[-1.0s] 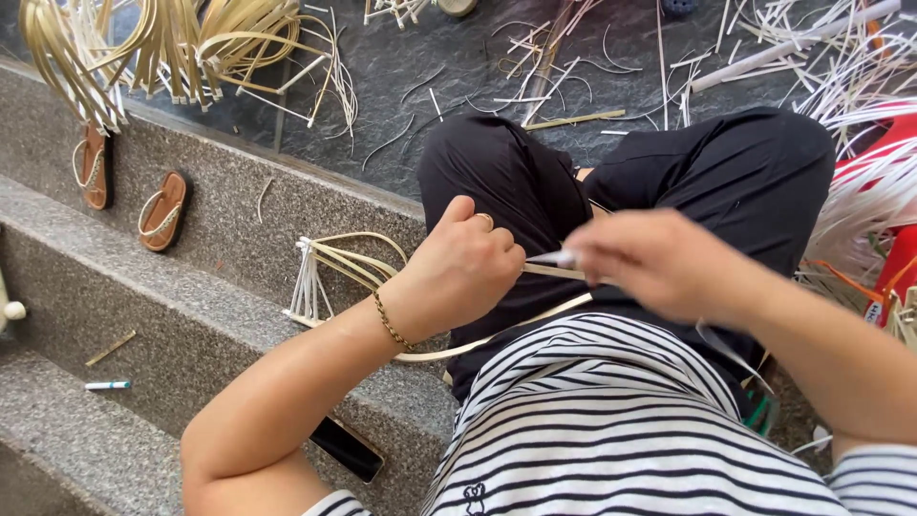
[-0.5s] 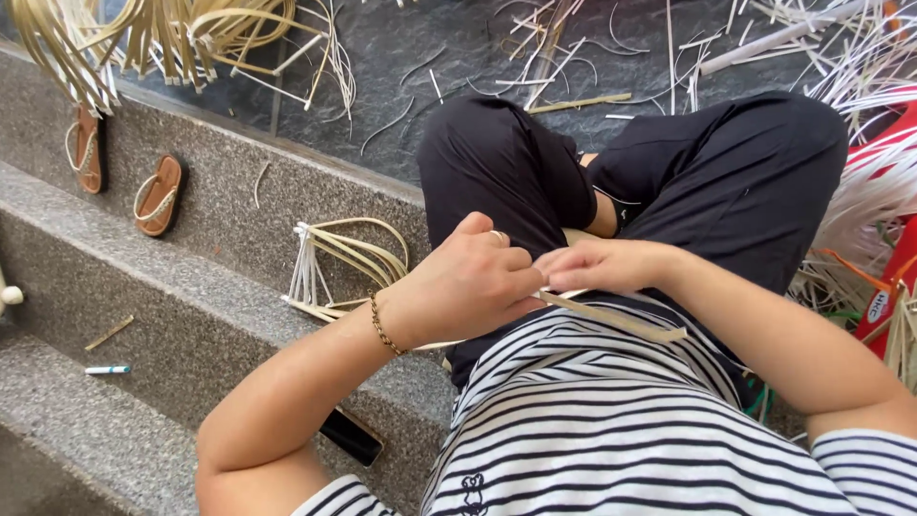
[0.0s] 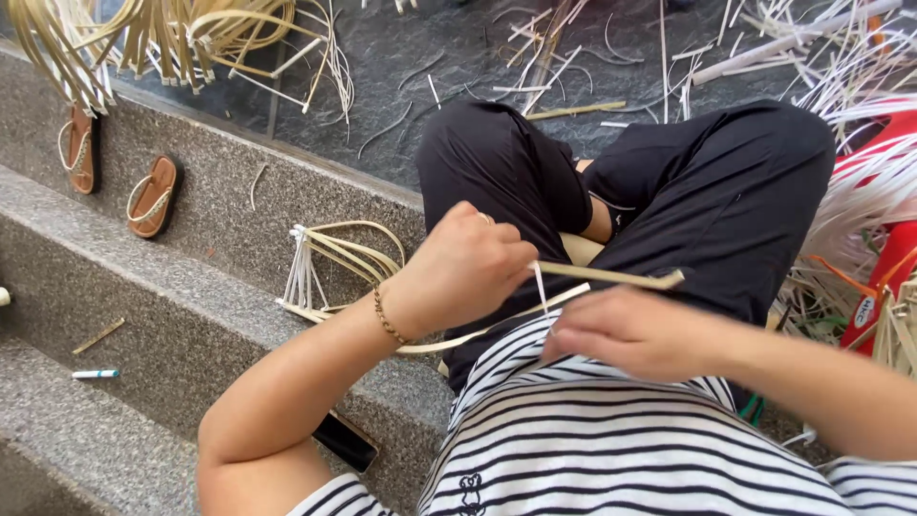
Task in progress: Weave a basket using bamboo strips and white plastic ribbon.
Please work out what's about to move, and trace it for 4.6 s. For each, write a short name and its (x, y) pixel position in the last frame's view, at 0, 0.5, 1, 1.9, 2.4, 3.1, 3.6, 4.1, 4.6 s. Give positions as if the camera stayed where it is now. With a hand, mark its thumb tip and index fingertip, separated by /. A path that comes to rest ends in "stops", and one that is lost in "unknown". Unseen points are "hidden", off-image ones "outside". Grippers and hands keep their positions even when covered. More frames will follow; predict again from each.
flat tan bamboo strip: (570, 271) (553, 292) (574, 263) (566, 273) (583, 296) (568, 259) (573, 269) (573, 297) (574, 290)
white plastic ribbon: (542, 291) (543, 290) (546, 278) (570, 244) (573, 244) (554, 279) (557, 290) (555, 291) (569, 246)
left hand: (528, 275)/(510, 273) (531, 286)/(518, 281) (523, 260)/(510, 264) (532, 260)/(510, 265) (544, 289)/(533, 289) (531, 254)/(519, 260) (537, 264)/(522, 271) (543, 279)/(524, 279) (549, 293)/(535, 286)
right hand: (565, 333)/(557, 345) (554, 304)/(541, 313) (559, 303)/(541, 301) (594, 244)/(588, 229) (592, 243)/(592, 247) (586, 318)/(566, 308) (574, 327)/(559, 327) (564, 295)/(552, 302) (577, 250)/(572, 259)

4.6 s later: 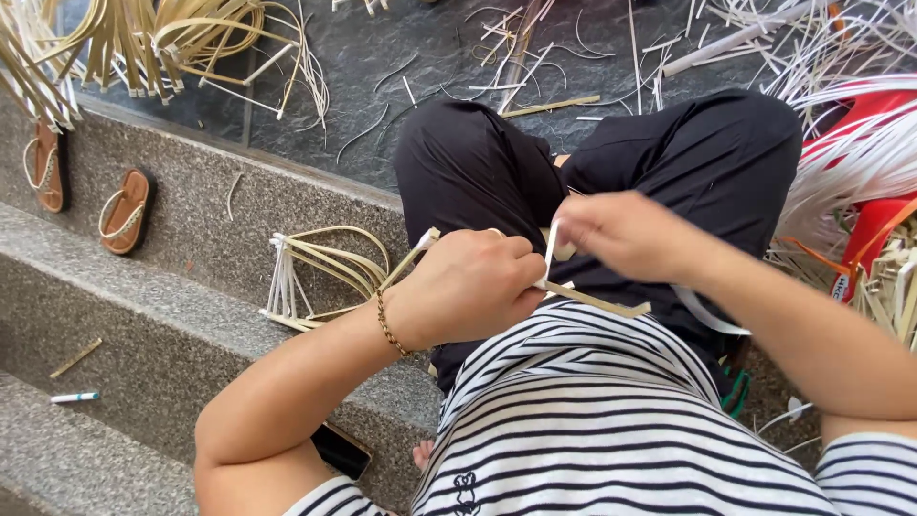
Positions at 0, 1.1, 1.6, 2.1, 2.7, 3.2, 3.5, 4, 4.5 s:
flat tan bamboo strip: (559, 290) (551, 288) (555, 284) (537, 264) (553, 293) (544, 280) (550, 293) (540, 275) (542, 270)
white plastic ribbon: (552, 247) (542, 289) (553, 252) (555, 257) (543, 292) (549, 245) (548, 273) (559, 256) (538, 288)
left hand: (535, 293)/(521, 288) (536, 287)/(528, 282) (539, 292)/(527, 287) (529, 275)/(512, 274) (539, 289)/(535, 284) (532, 283)/(519, 282) (539, 293)/(529, 289) (536, 283)/(523, 281) (529, 277)/(516, 276)
right hand: (560, 251)/(556, 259) (552, 319)/(538, 323) (565, 251)/(564, 268) (563, 268)/(558, 273) (555, 294)/(545, 305) (565, 264)/(559, 268) (559, 280)/(547, 291) (577, 262)/(569, 267) (563, 339)/(545, 338)

